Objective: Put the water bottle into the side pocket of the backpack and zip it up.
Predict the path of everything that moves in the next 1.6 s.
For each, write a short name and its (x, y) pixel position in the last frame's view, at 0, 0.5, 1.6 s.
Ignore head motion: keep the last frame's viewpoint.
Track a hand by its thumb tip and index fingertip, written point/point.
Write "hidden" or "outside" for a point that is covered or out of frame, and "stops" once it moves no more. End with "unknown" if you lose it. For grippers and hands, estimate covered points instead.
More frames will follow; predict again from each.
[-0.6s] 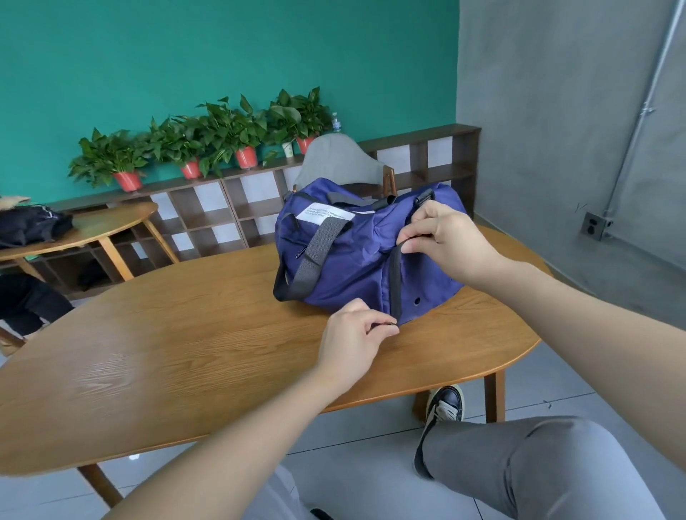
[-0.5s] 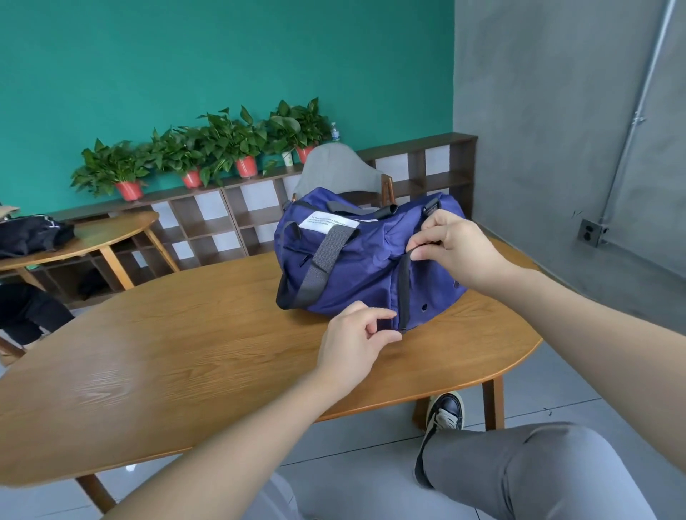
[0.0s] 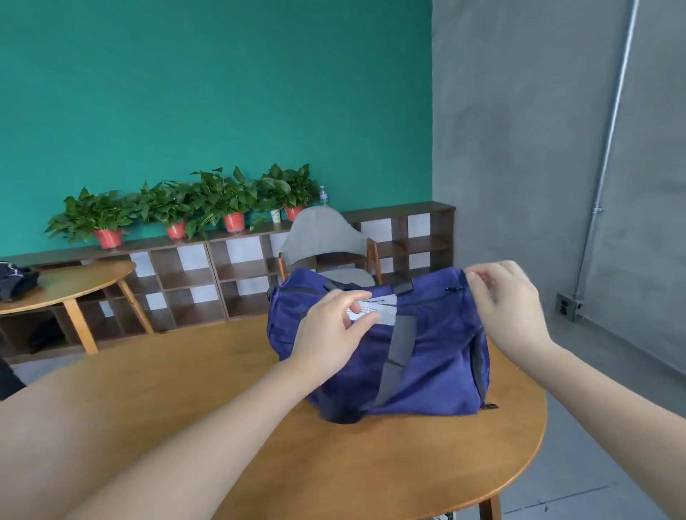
blue duffel bag: (384, 341) (382, 344) (323, 361)
left hand: (375, 311)/(371, 292) (357, 310)/(353, 303) (299, 344)/(288, 332)
right hand: (475, 277)/(466, 281) (369, 311)/(379, 304) (308, 340)/(314, 325)

